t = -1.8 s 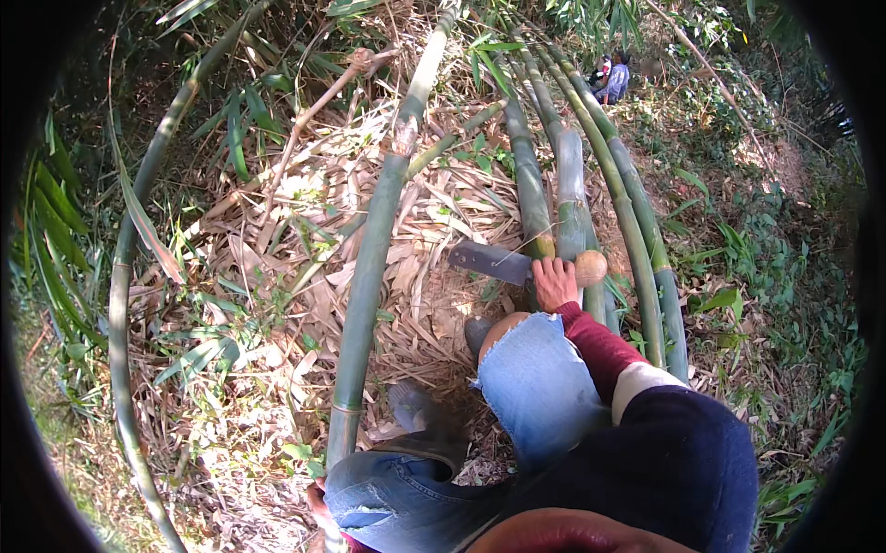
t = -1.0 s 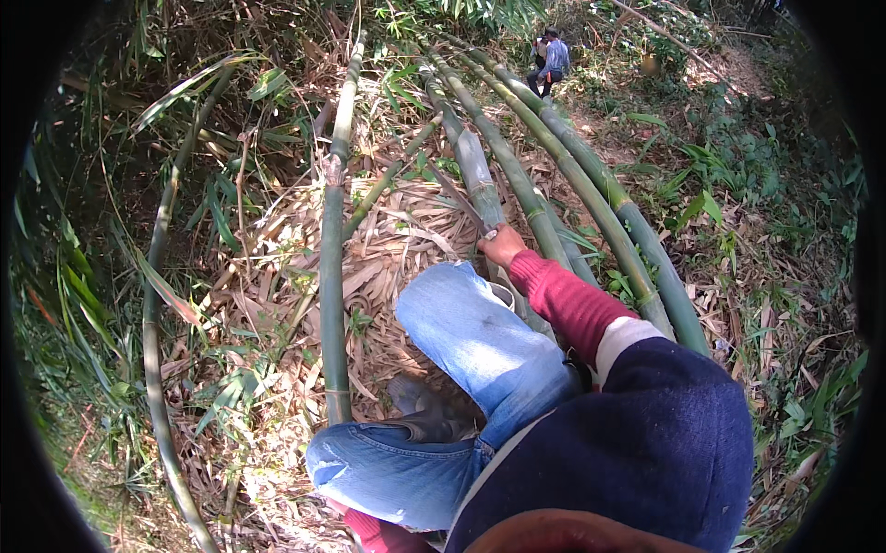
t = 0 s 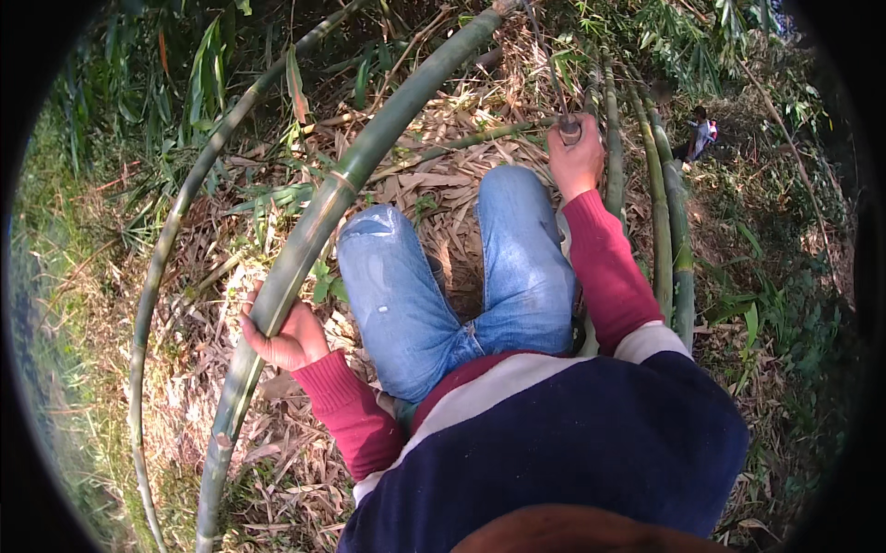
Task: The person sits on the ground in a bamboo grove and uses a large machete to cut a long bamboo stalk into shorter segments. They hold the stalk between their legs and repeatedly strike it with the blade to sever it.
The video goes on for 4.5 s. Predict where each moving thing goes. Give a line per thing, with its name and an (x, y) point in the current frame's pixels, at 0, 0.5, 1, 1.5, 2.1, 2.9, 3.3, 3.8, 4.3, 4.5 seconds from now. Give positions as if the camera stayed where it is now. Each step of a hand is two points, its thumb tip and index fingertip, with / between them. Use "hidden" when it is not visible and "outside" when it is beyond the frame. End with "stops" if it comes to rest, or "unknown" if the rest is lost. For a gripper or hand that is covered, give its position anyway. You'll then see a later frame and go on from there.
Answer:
machete with wooden handle: (559, 94) (533, 123) (535, 102) (555, 83) (503, 124) (544, 79) (522, 91) (577, 86) (529, 110) (571, 72)
long green bamboo stalk with a branch stub: (346, 177) (436, 184) (457, 188) (463, 194) (453, 190) (460, 155) (489, 141) (495, 143) (488, 152) (501, 144)
left hand: (239, 318)/(248, 298) (297, 373)/(300, 338) (316, 385)/(313, 352) (322, 390)/(327, 350) (307, 385)/(325, 344) (339, 373)/(359, 367) (419, 191)/(412, 179) (491, 192)/(473, 177) (490, 201)/(464, 178) (498, 204)/(474, 174)
right hand: (551, 127)/(571, 117) (553, 166)/(568, 147) (573, 115)/(572, 107) (577, 107)/(574, 97) (545, 133)/(550, 117) (557, 112)/(564, 108) (548, 117)/(555, 108) (596, 116)/(596, 106) (573, 124)/(578, 112) (603, 101)/(611, 96)

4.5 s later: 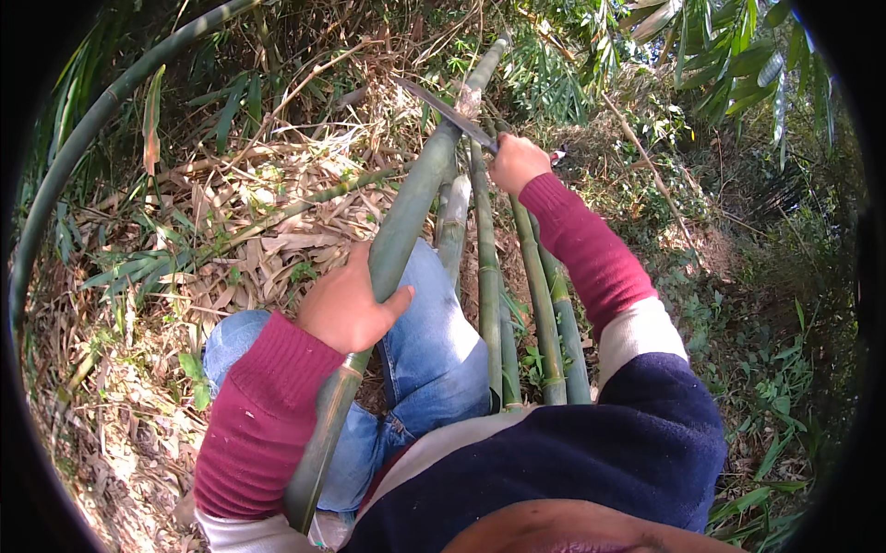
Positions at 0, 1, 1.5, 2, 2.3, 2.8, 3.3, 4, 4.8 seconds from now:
machete with wooden handle: (467, 126) (466, 143) (401, 202) (460, 142) (450, 132) (454, 132) (391, 215) (406, 145) (357, 173)
long green bamboo stalk with a branch stub: (406, 218) (401, 219) (374, 237) (394, 227) (391, 225) (390, 231) (373, 254) (338, 222) (302, 275)
left hand: (410, 292)/(367, 252) (383, 313)/(354, 252) (367, 314)/(346, 257) (376, 309)/(351, 255) (375, 312)/(349, 259) (376, 309)/(340, 257) (371, 324)/(356, 279) (290, 389)/(288, 336) (240, 396)/(205, 360)
right hand: (499, 158)/(506, 151) (481, 184)/(475, 149) (455, 197)/(449, 168) (482, 171)/(484, 164) (475, 153)/(479, 149) (468, 155)/(470, 151) (433, 225)/(435, 198) (433, 177)/(438, 166) (378, 216)/(392, 174)

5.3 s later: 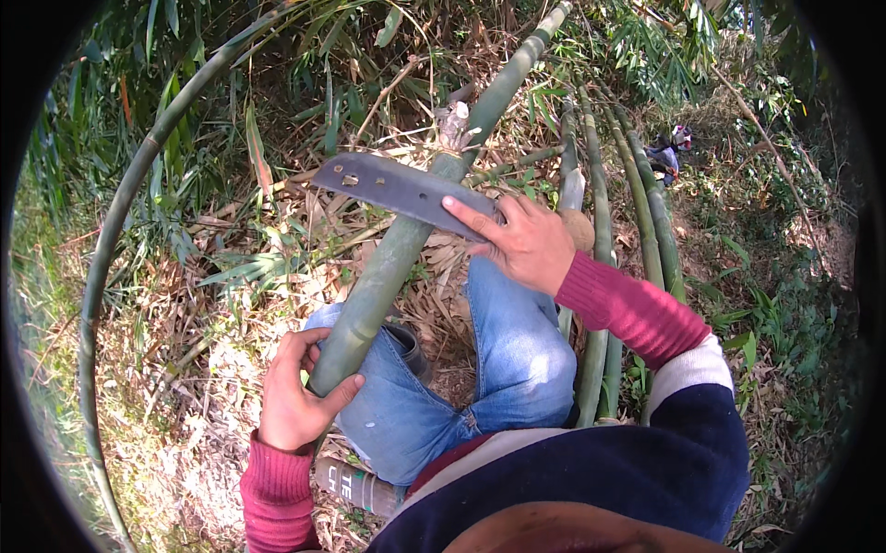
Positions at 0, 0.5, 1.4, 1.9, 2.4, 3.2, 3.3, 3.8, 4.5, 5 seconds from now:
machete with wooden handle: (440, 202) (447, 256) (462, 179) (450, 252) (458, 199) (429, 244) (463, 172) (426, 264) (451, 243) (460, 221)
long green bamboo stalk with a branch stub: (377, 288) (371, 303) (385, 288) (379, 308) (399, 285) (386, 304) (401, 282) (382, 308) (380, 294) (381, 282)
left hand: (355, 384)/(323, 338) (354, 386)/(327, 341) (490, 398)/(495, 370) (468, 390)/(467, 353) (473, 391)/(473, 353) (469, 391)/(466, 358) (470, 390)/(470, 356) (466, 388)/(467, 350) stops
right hand: (480, 248)/(449, 208) (498, 292)/(465, 239) (503, 235)/(490, 178) (506, 271)/(482, 218) (507, 245)/(489, 187) (489, 241)/(467, 186) (494, 211)/(480, 161) (467, 254)/(453, 201) (501, 272)/(482, 218) (506, 254)/(491, 200)

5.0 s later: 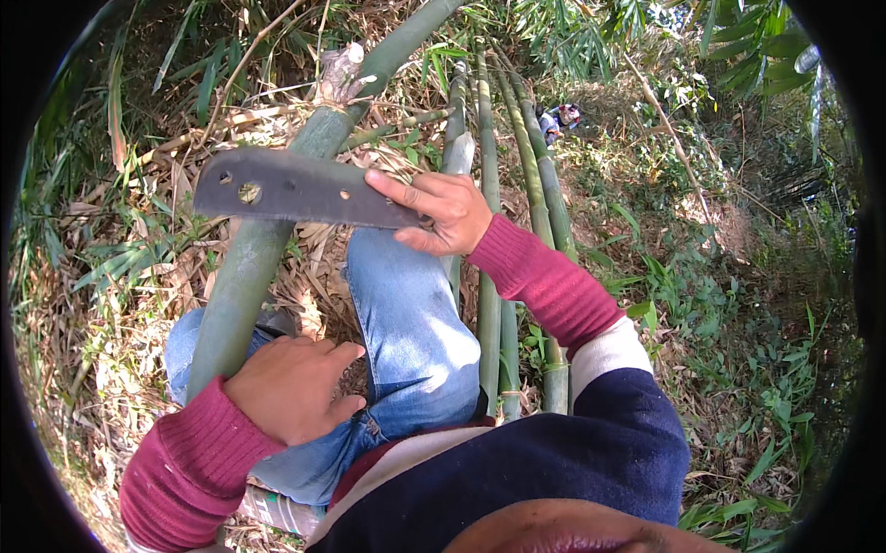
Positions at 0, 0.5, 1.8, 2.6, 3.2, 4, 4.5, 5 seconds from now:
machete with wooden handle: (339, 194) (356, 139) (312, 127) (302, 199) (340, 160) (320, 196) (323, 189) (496, 130)
long green bamboo stalk with a branch stub: (245, 276) (251, 272) (259, 274) (258, 289) (256, 273) (238, 286) (238, 273) (267, 210)
left hand: (359, 405)/(352, 352) (358, 401)/(353, 348) (359, 384)/(355, 341) (363, 381)/(354, 344) (358, 390)/(350, 349) (357, 394)/(353, 342) (353, 391)/(351, 338) (343, 312)/(361, 235)
right hand: (395, 232)/(379, 166) (404, 222)/(383, 150) (330, 172)/(374, 129) (337, 234)/(361, 151) (389, 219)/(379, 153) (371, 234)/(355, 161) (374, 235)/(366, 162) (513, 177)/(482, 155)

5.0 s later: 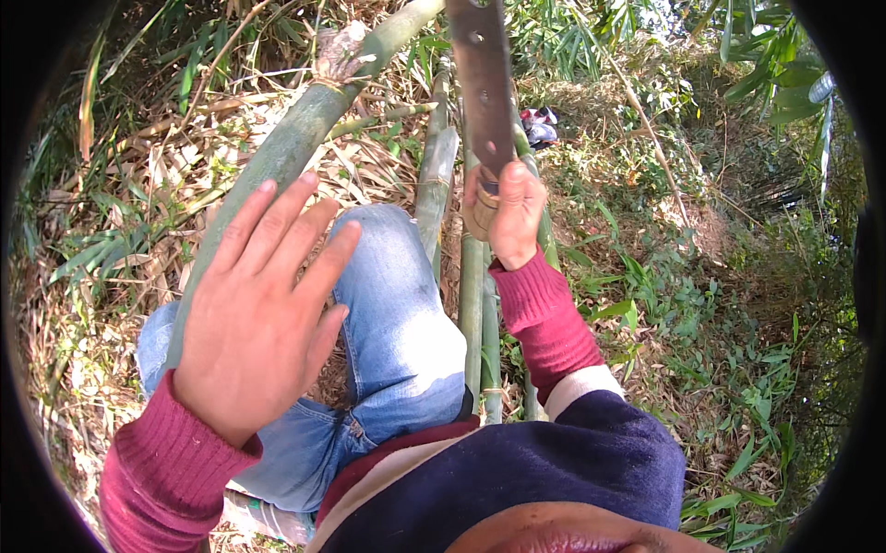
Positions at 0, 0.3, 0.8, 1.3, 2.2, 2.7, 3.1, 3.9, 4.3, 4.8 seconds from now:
machete with wooden handle: (489, 118) (530, 139) (500, 150) (496, 165) (313, 190) (334, 159) (309, 219) (350, 134) (300, 189) (354, 124)
long green bamboo stalk with a branch stub: (242, 194) (238, 267) (240, 256) (226, 257) (233, 265) (227, 252) (186, 299) (216, 240) (201, 270) (215, 249)
left hand: (323, 307)/(345, 221) (305, 155)/(296, 74) (331, 75)/(326, 45) (292, 43)/(286, 47) (280, 365)/(278, 341) (316, 441)/(302, 436) (315, 470)/(315, 423) (317, 446)/(311, 407) (317, 452)/(313, 409) (321, 453)/(317, 411)
right hand: (505, 165)/(471, 143) (560, 180)/(506, 197) (529, 199)/(488, 201) (524, 214)/(483, 207) (343, 208)/(325, 146) (326, 215)/(312, 145) (322, 232)/(302, 159) (338, 195)/(336, 123) (312, 235)/(304, 155) (339, 193)/(340, 120)

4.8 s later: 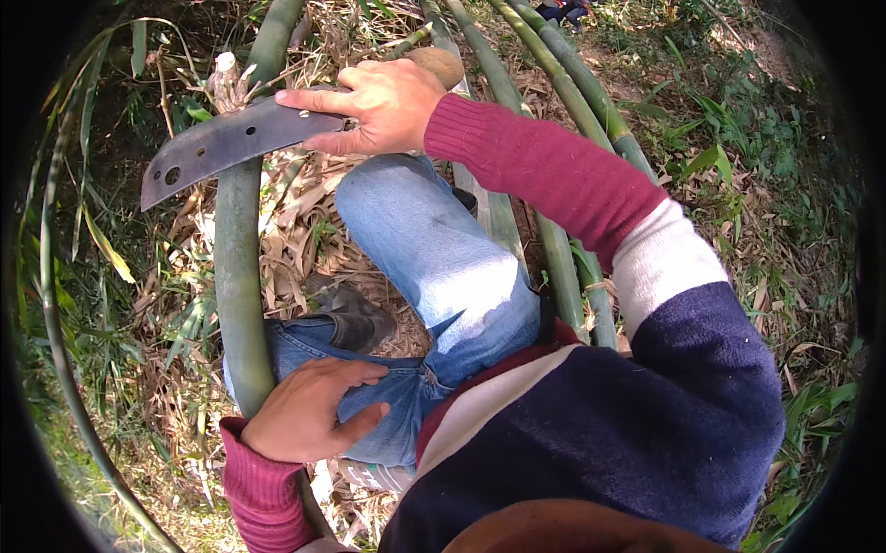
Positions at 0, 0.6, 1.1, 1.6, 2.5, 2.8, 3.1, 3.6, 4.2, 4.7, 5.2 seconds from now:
machete with wooden handle: (284, 122) (291, 117) (296, 243) (287, 135) (289, 120) (294, 115) (285, 118) (315, 94) (524, 75) (367, 79) (280, 117)
long green bamboo stalk with a branch stub: (238, 283) (238, 281) (229, 244) (242, 291) (242, 286) (249, 282) (244, 282) (245, 287) (255, 222) (250, 328) (254, 316)
left hand: (385, 412)/(379, 374) (383, 408)/(378, 361) (383, 414)/(378, 367) (383, 414)/(379, 366) (388, 416)/(384, 370) (383, 418)/(380, 372) (378, 416)/(375, 374) (375, 395)/(376, 357) (268, 84)/(246, 67) (249, 207)/(218, 159) (393, 422)/(390, 392)
right hand: (310, 181)/(270, 128) (323, 169)/(283, 120) (318, 216)/(269, 163) (322, 164)/(288, 113) (326, 171)/(285, 119) (336, 172)/(297, 120) (328, 157)/(297, 107) (395, 104)/(361, 94) (557, 94)/(519, 125) (422, 130)/(401, 98) (321, 156)/(279, 114)

